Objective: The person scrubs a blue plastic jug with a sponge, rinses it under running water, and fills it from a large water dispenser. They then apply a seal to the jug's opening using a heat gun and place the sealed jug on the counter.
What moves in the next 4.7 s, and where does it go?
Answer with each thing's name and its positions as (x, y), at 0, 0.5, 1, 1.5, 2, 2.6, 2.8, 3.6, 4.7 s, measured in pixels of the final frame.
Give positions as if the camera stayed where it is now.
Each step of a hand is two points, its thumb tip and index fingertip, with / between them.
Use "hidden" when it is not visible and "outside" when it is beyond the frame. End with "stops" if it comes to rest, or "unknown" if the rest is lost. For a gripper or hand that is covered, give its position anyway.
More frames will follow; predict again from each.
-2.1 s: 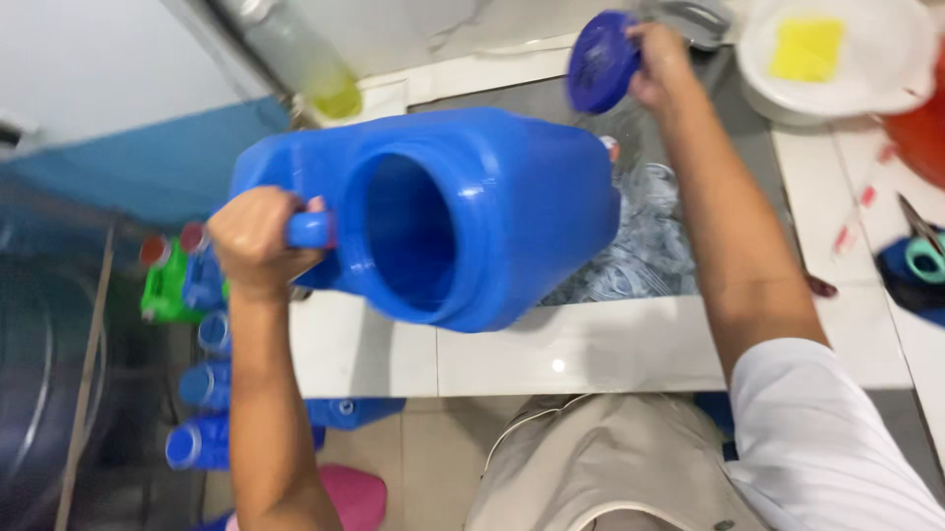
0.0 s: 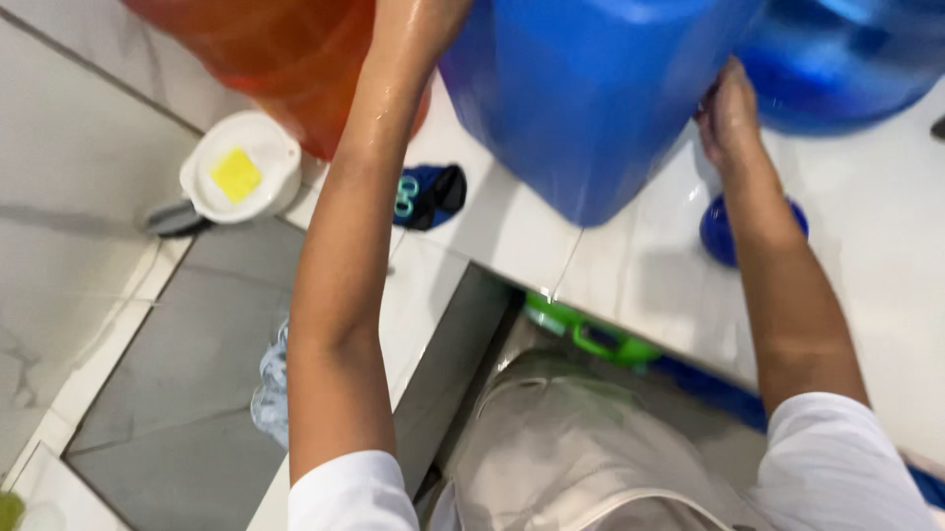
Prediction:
open blue plastic jug: (591, 89) (518, 137) (436, 192) stops
green plastic jug: (591, 330) (591, 330) (605, 310) (699, 344) (724, 366) (718, 369) (666, 326) stops
capped blue plastic jug: hidden (508, 367) (508, 367) (508, 367) (557, 323) (545, 344) (528, 384) outside (110, 386)
white plastic cap seal strip: hidden hidden hidden hidden hidden (547, 307) (537, 337) outside outside
right hand: (715, 45)/(697, 32) (674, 278)/(669, 262) (567, 359)/(582, 335) (658, 378)/(676, 374) (688, 382)/(705, 367) (678, 401)/(675, 376) (663, 406)/(660, 387) (681, 342)/(681, 320) (458, 186)/(455, 174)

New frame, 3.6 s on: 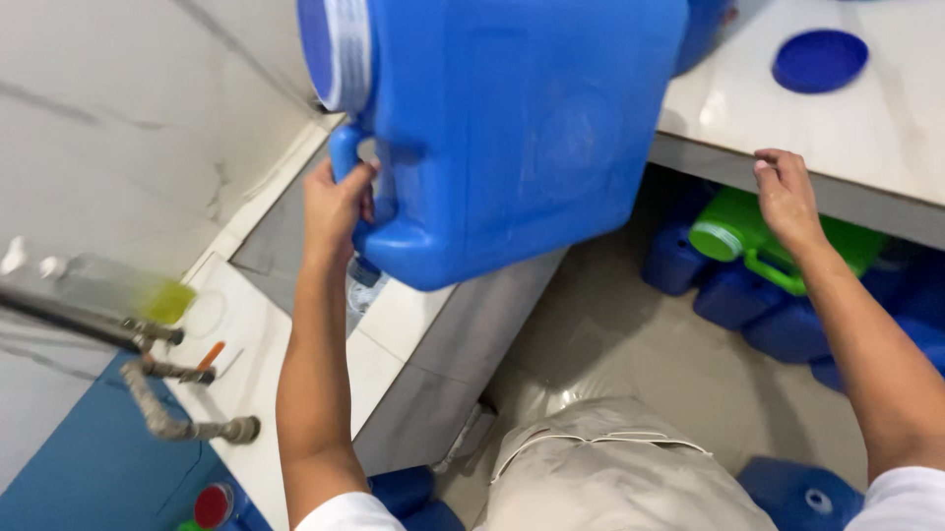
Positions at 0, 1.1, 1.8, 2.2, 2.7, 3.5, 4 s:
round dark blue lid: (820, 60) hidden hidden hidden hidden (823, 51) (903, 69)
capped blue plastic jug: (495, 133) (309, 155) (348, 170) (393, 161) (424, 162) stops
white plastic cap seal strip: (349, 52) (217, 181) (278, 138) (400, 102) (448, 118) stops
left hand: (378, 166)/(371, 176) (224, 99)/(243, 84) (324, 150)/(335, 155) (402, 174)/(398, 180) (353, 115)/(364, 130) (514, 88)/(518, 85) (847, 110)/(842, 100)
right hand: (759, 163)/(759, 152) (561, 78)/(557, 74) (570, 92)/(564, 95) (560, 110)/(555, 111) (604, 130)/(601, 130) (804, 101)/(801, 92) (923, 136)/(920, 120)

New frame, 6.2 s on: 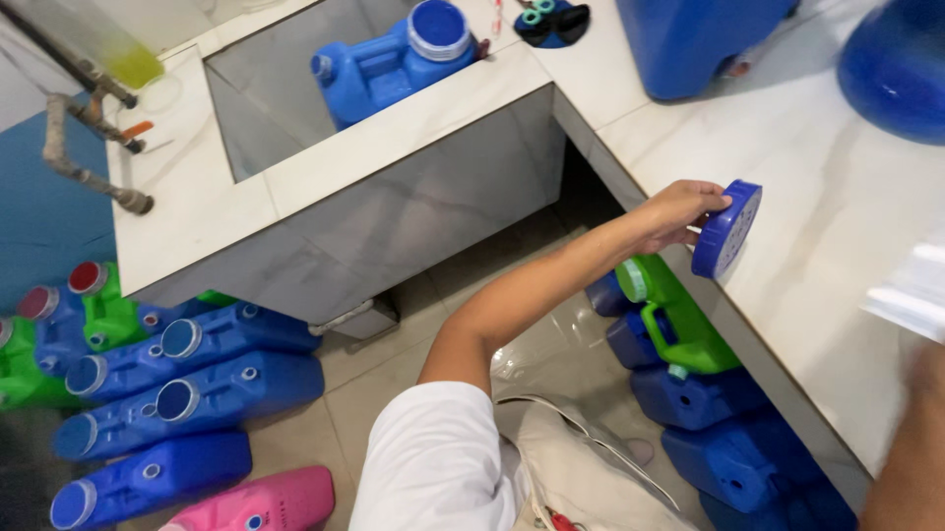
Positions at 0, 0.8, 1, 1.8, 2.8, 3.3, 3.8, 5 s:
round dark blue lid: (727, 229) hidden hidden (755, 210) (921, 165) (911, 156) (872, 137) (647, 103)
white printed shrink seal band: hidden (609, 178) (633, 170) (735, 202) (932, 166) (920, 157) (882, 139) (650, 100)
red and black heat gun: hidden hidden hidden hidden hidden hidden outside (809, 290)
left hand: (732, 199)/(739, 208) (607, 166)/(620, 168) (602, 158)/(616, 158) (726, 189)/(741, 191) (927, 125)/(925, 141) (935, 126)/outside (876, 105)/(889, 103) (613, 83)/(625, 77)

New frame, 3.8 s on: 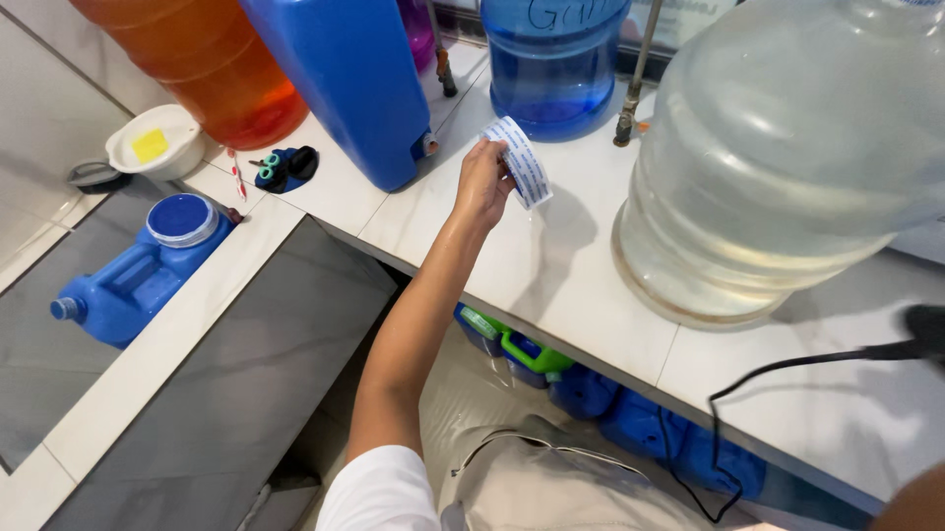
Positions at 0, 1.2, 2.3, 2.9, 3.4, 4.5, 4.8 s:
round dark blue lid: (515, 162) (371, 203) (376, 219) (359, 214) (354, 207) (452, 173) (522, 167)
white printed shrink seal band: (521, 161) (374, 199) (369, 221) (359, 219) (355, 197) (454, 168) (524, 161)
red and black heat gun: (924, 333) (546, 279) (555, 234) (543, 266) (537, 275) (644, 249) (738, 228)
left hand: (502, 144)/(509, 138) (336, 201)/(346, 192) (332, 218)/(349, 206) (330, 211)/(339, 207) (316, 216)/(345, 195) (471, 226)/(487, 201) (520, 220)/(546, 201)
right hand: (894, 269)/(915, 220) (532, 322)/(529, 307) (555, 275)/(541, 272) (540, 311)/(531, 297) (527, 324)/(529, 305) (608, 300)/(608, 283) (711, 299)/(708, 281)

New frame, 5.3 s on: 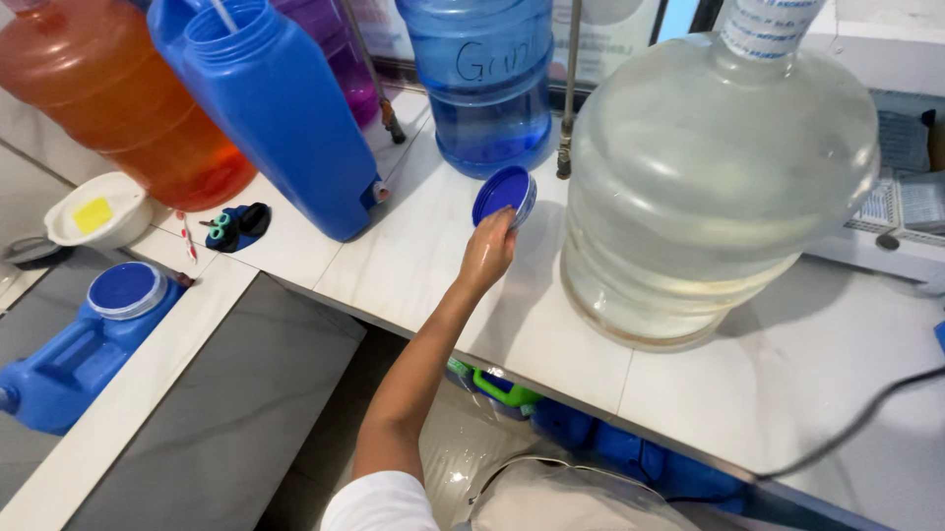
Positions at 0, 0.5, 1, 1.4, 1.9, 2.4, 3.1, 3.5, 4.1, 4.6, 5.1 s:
round dark blue lid: (503, 198) (463, 240) (462, 250) (462, 250) hidden hidden hidden hidden hidden hidden hidden
capped blue plastic jug: (86, 347) (86, 347) (86, 347) (86, 347) (123, 348) (97, 361) (93, 370) (89, 369) (88, 374) stops
white printed shrink seal band: (509, 201) (469, 245) (470, 253) (470, 253) hidden hidden hidden hidden hidden hidden hidden
teal-handled scissors: (217, 226) (217, 226) (217, 226) (217, 226) (263, 234) (171, 305) (93, 328) (96, 301) (82, 333) (80, 338) (64, 361)
white plastic cap seal strip: (127, 292) (127, 292) (127, 292) (127, 292) (127, 292) (127, 292) (127, 292) (127, 292) (127, 292) (127, 292) (123, 331)
left hand: (511, 231)/(512, 213) (466, 272)/(476, 256) (423, 276)/(432, 253) (179, 344)/(171, 328) (146, 361)/(135, 353) (128, 379)/(119, 380) (135, 379)/(126, 379) (125, 375)/(122, 376) (123, 387)/(113, 387) stops

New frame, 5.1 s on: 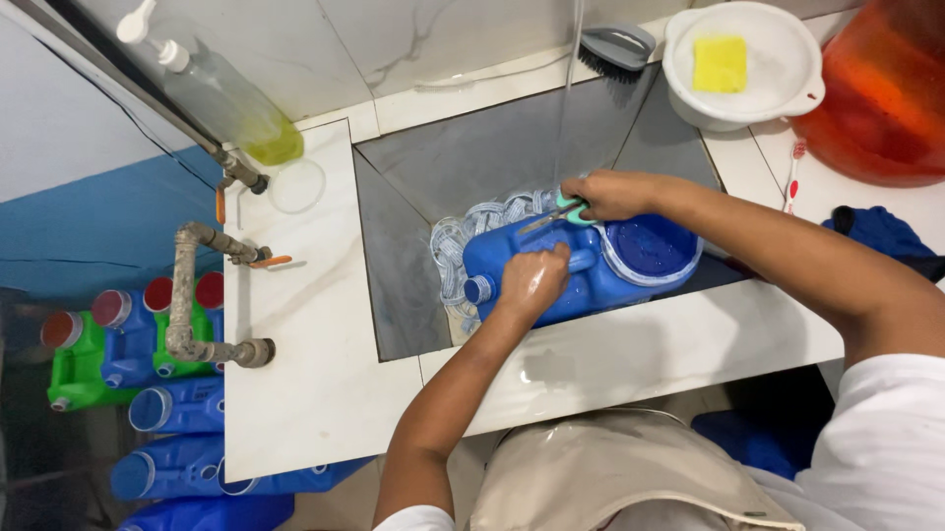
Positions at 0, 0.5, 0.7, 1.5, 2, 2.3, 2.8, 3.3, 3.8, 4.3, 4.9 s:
capped blue plastic jug: (579, 265) (547, 224) (555, 218) (580, 218) (560, 207) (517, 235) (513, 221) (526, 201) (525, 201) (522, 204) (531, 205)
teal-handled scissors: (560, 212) (552, 236) (565, 188) (589, 194) (671, 171) (687, 139) (562, 87) (607, 149) (646, 201) (631, 198) (607, 182)
white plastic cap seal strip: (650, 254) (591, 194) (566, 210) (591, 213) (662, 182) (610, 163) (574, 135) hidden hidden hidden hidden
left hand: (560, 266)/(555, 261) (524, 224)/(513, 220) (537, 215)/(526, 214) (564, 216)/(560, 209) (537, 181)/(528, 181) (464, 216)/(458, 208) (468, 218)/(455, 220) (528, 115)/(527, 123) (515, 123)/(517, 133) (523, 141)/(526, 147) (542, 150)/(541, 155)
right hand: (579, 220)/(571, 204) (561, 235)/(556, 222) (582, 205)/(575, 186) (605, 204)/(606, 187) (676, 188)/(687, 170) (707, 150)/(722, 134) (563, 104)/(575, 95) (595, 152)/(590, 154) (657, 179)/(638, 234) (654, 173)/(621, 222) (609, 202)/(619, 181)

